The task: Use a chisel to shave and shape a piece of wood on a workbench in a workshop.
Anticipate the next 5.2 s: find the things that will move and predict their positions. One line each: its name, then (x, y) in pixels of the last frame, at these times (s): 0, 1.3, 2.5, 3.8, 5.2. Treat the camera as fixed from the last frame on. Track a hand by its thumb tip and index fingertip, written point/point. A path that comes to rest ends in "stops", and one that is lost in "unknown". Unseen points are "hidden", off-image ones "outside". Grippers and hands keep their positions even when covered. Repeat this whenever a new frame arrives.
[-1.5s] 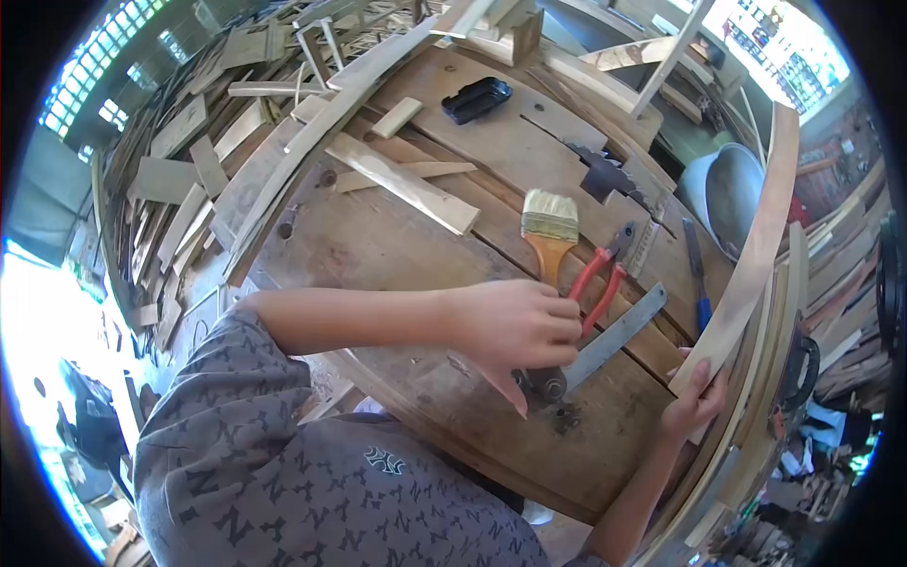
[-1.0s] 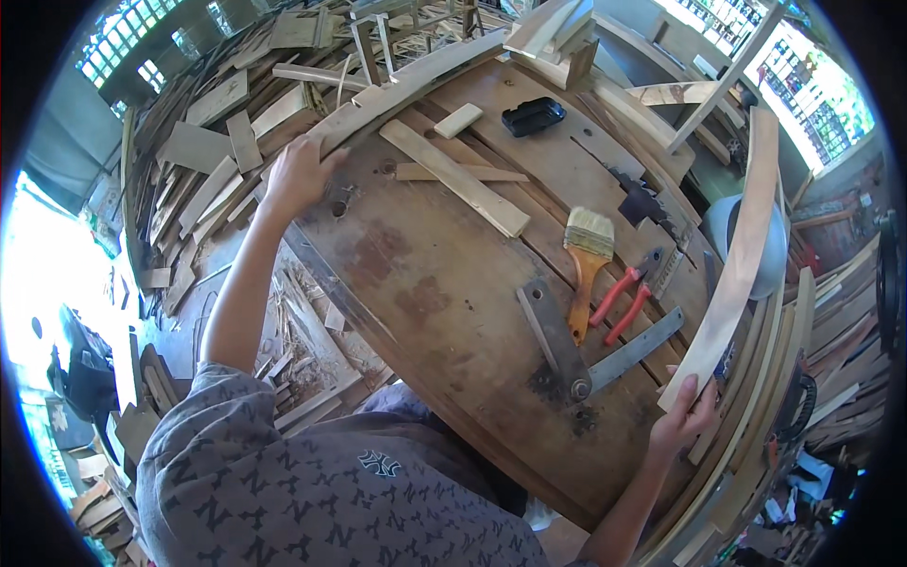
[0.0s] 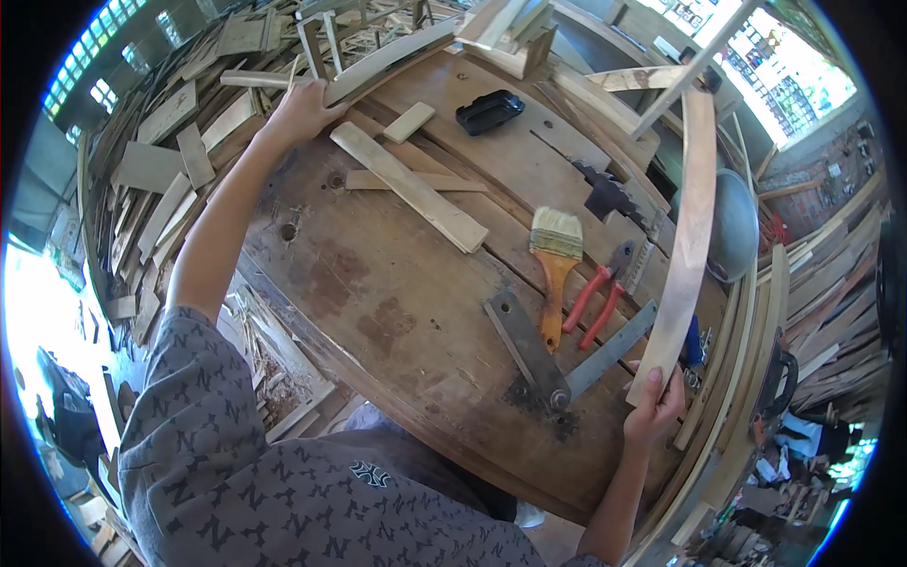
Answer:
wide pale wooden board: (693, 244) (633, 150) (520, 7) stops
long narrow wooden strip: (351, 78) (368, 51) (374, 44) (428, 52) (428, 52)
cross-shaped wooden piece: (407, 183) (407, 183) (407, 183) (415, 185) (600, 382)
left hand: (349, 106)/(322, 104) (399, 64)/(367, 42) (376, 53)/(358, 41) (384, 200)/(434, 167) (566, 369)/(628, 341)
right hand: (660, 370)/(652, 356) (612, 284)/(596, 262) (443, 352)/(444, 300) (438, 333)/(450, 306) (623, 447)/(662, 434)

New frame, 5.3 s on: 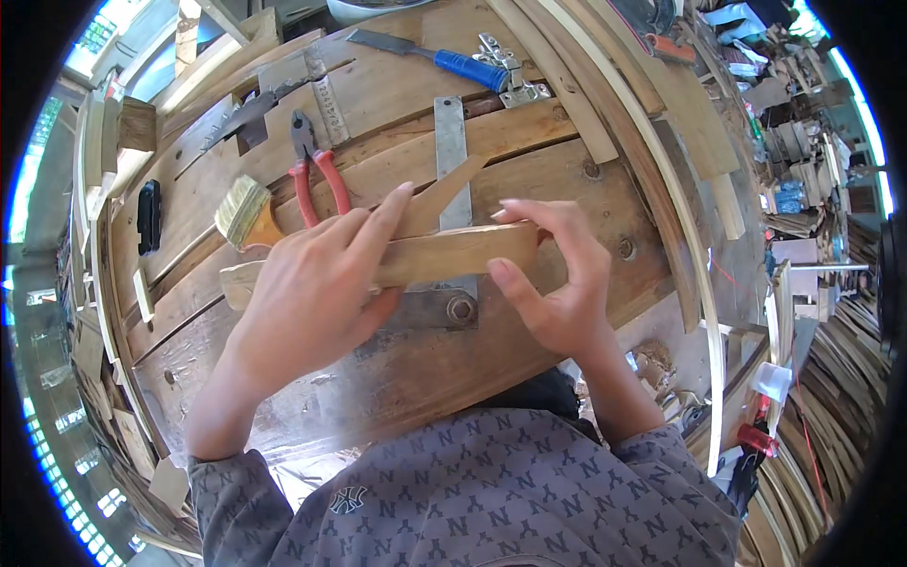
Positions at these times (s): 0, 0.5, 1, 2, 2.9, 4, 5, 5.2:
cross-shaped wooden piece: (397, 261) (562, 275) (694, 272) (712, 255) (713, 250) (679, 295) (699, 305) (701, 299)
left hand: (380, 293)/(407, 183) (515, 320)/(580, 199) (569, 389)/(619, 379) (505, 394)/(535, 379) (504, 392)/(534, 378) (605, 305)/(555, 309) (528, 394)/(561, 375) (527, 394)/(560, 372)
right hand: (498, 264)/(518, 198) (543, 307)/(574, 239) (629, 296)/(641, 291) (678, 242)/(670, 236) (679, 236)/(670, 232) (707, 284)/(645, 282) (706, 302)/(684, 292) (710, 295)/(686, 289)

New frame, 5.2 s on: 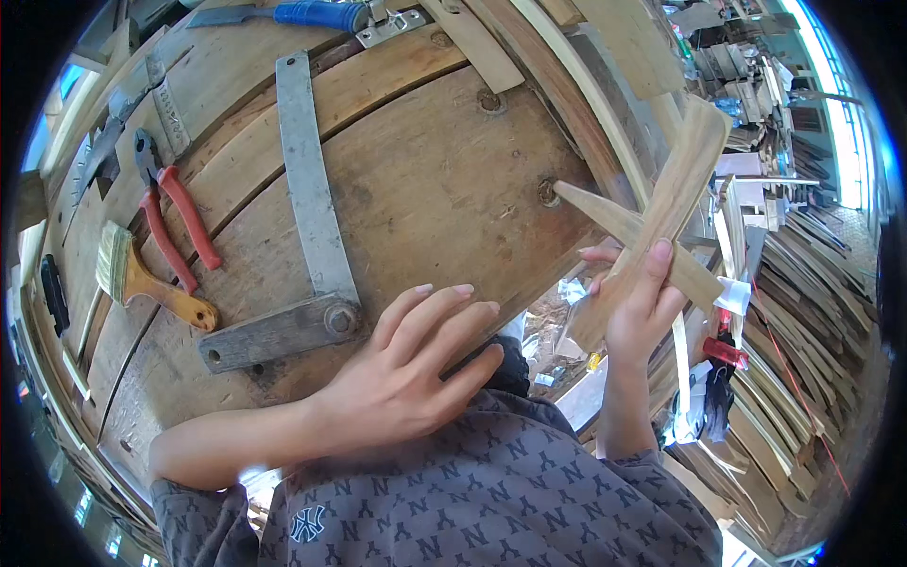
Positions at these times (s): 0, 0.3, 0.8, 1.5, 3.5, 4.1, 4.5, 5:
cross-shaped wooden piece: (652, 244) (649, 235) (651, 226) (661, 217) (648, 214) (799, 225) (779, 206) (738, 189)
left hand: (457, 385)/(488, 357) (455, 384)/(487, 358) (457, 382)/(477, 351) (451, 378)/(479, 348) (451, 374)/(470, 346) (448, 376)/(470, 351) (445, 379)/(476, 350) (453, 373)/(480, 345)
right hand: (664, 240)/(631, 230) (669, 229)/(627, 225) (656, 215)/(626, 239) (663, 206)/(641, 235) (648, 224)/(645, 228) (838, 241)/(756, 189) (838, 264)/(752, 155) (823, 317)/(718, 138)

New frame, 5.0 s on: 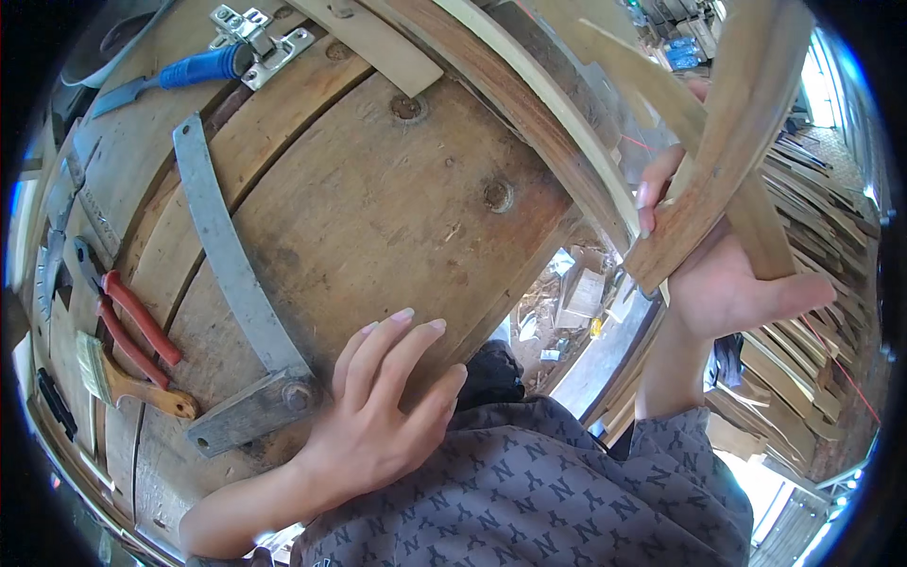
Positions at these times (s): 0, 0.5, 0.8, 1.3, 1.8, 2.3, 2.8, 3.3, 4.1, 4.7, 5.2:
cross-shaped wooden piece: (723, 159) (481, 125) (220, 257) (125, 273) (92, 355) (56, 379) (84, 346) (103, 44) (46, 300) hidden hidden
left hand: (433, 410)/(452, 380) (370, 418)/(323, 348) (203, 368)/(130, 318) (137, 373)/(93, 332) (108, 388)/(89, 379) (115, 385)/(97, 421) (164, 442)/(154, 415) (53, 424)/(52, 401) (95, 392)/(83, 406) (31, 335)/(36, 361) (34, 327)/(30, 342)
right hand: (838, 313)/(687, 94) (674, 90)/(427, 109) (179, 202)/(173, 256) (82, 333)/(112, 321) (92, 391)/(78, 303) (100, 185)/(89, 174) (71, 314)/(67, 317) (67, 129)/(100, 98) (110, 296)/(108, 293) (150, 150)/(146, 157) (154, 147)/(152, 152)

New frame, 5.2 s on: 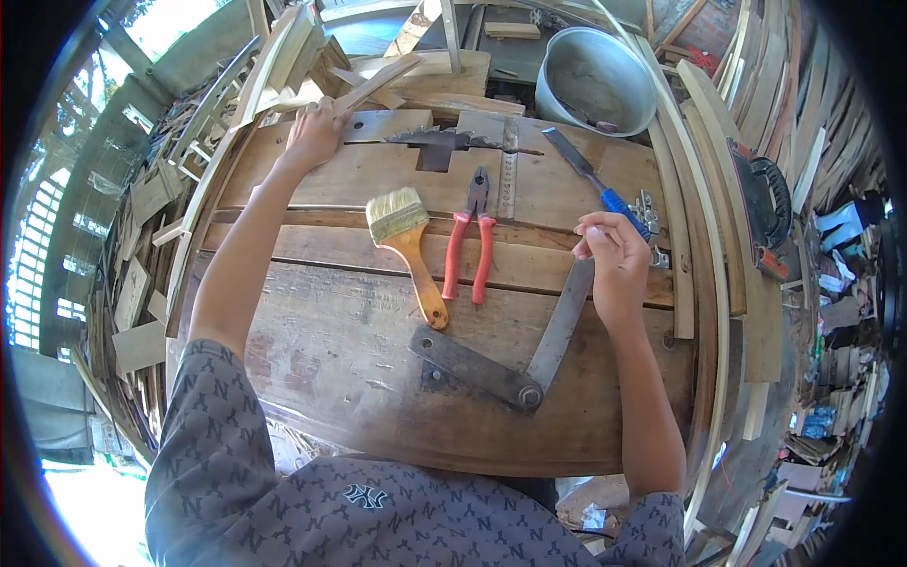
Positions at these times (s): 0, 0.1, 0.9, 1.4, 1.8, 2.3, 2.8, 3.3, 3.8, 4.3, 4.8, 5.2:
cross-shaped wooden piece: (368, 88) (366, 86) (383, 82) (394, 79) (399, 72) (393, 74) (401, 78) stops
orange-handled paintbrush: (405, 244) (405, 244) (405, 244) (405, 244) (405, 244) (405, 244) (405, 244) (405, 244) (421, 215) (430, 201) (398, 211) (398, 211)
red-handled pliers: (472, 227) (472, 227) (472, 227) (472, 227) (472, 227) (472, 227) (472, 227) (472, 227) (472, 227) (459, 233) (423, 236) (423, 236)
left hand: (352, 111)/(332, 106) (353, 111)/(331, 107) (368, 111)/(343, 109) (375, 107)/(351, 103) (380, 101)/(359, 93) (375, 98)/(355, 94) (371, 193)/(366, 170) (410, 224)/(402, 196) (485, 260)/(441, 208) (466, 261)/(435, 185) (397, 216)/(359, 183) (320, 161)/(283, 143)
right hand: (591, 226)/(584, 223) (591, 226)/(584, 224) (585, 228)/(579, 224) (580, 228)/(575, 223) (573, 228)/(571, 222) (581, 230)/(579, 222) (804, 209)/(818, 203) (538, 317)/(553, 273) (469, 373)/(477, 315) (475, 378)/(473, 333) (479, 367)/(480, 334) (480, 363)/(480, 332)

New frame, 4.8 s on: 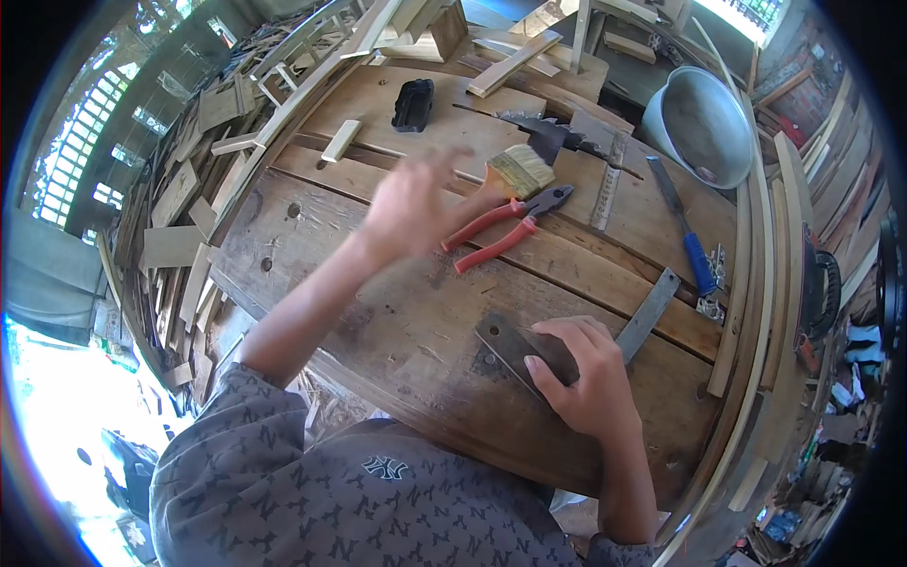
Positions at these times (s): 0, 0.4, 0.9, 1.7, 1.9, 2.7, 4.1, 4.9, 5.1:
orange-handled paintbrush: (495, 190) (495, 190) (495, 190) (495, 190) (495, 190) (495, 190) (499, 194) (496, 197) (470, 179)
red-handled pliers: (514, 220) (514, 220) (514, 220) (514, 220) (514, 220) (514, 220) (489, 216) (453, 244) (444, 252)
small black plastic tray: (412, 105) (408, 95) (350, 86) (378, 109) (379, 113) (341, 89) (352, 81) stops
left hand: (491, 191)/(457, 147) (416, 114)/(380, 86) (344, 107)/(338, 81) (363, 124)/(364, 95) (369, 133)/(371, 104) (346, 103)/(329, 93) (491, 227)/(487, 162) (491, 218)/(479, 188) (478, 194)/(469, 187)
right hand: (534, 363)/(543, 330) (536, 359)/(543, 329) (538, 356)/(545, 329) (535, 356)/(542, 331) (535, 356)/(542, 331) (534, 357)/(542, 330) (512, 392)/(531, 342) (516, 393)/(533, 359) (522, 383)/(542, 346)

